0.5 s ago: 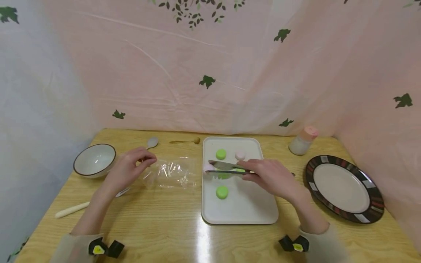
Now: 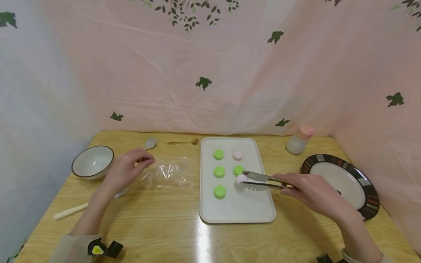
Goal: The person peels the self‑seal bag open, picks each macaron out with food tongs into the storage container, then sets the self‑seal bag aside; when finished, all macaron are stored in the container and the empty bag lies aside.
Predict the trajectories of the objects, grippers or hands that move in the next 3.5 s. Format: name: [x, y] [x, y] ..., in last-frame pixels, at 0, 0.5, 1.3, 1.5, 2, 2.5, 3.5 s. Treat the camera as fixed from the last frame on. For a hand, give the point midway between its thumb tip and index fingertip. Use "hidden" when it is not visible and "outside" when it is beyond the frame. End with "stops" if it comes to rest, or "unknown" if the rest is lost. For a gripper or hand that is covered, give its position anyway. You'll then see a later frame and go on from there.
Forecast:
metal food tongs: [270, 181] [269, 189] [268, 188] [268, 189] [273, 179] [288, 162] [286, 181]
pink macaron: [241, 180] [239, 189] stops
right hand: [277, 186] [274, 193] [274, 193] [274, 194] [278, 182] [291, 160] [285, 166]

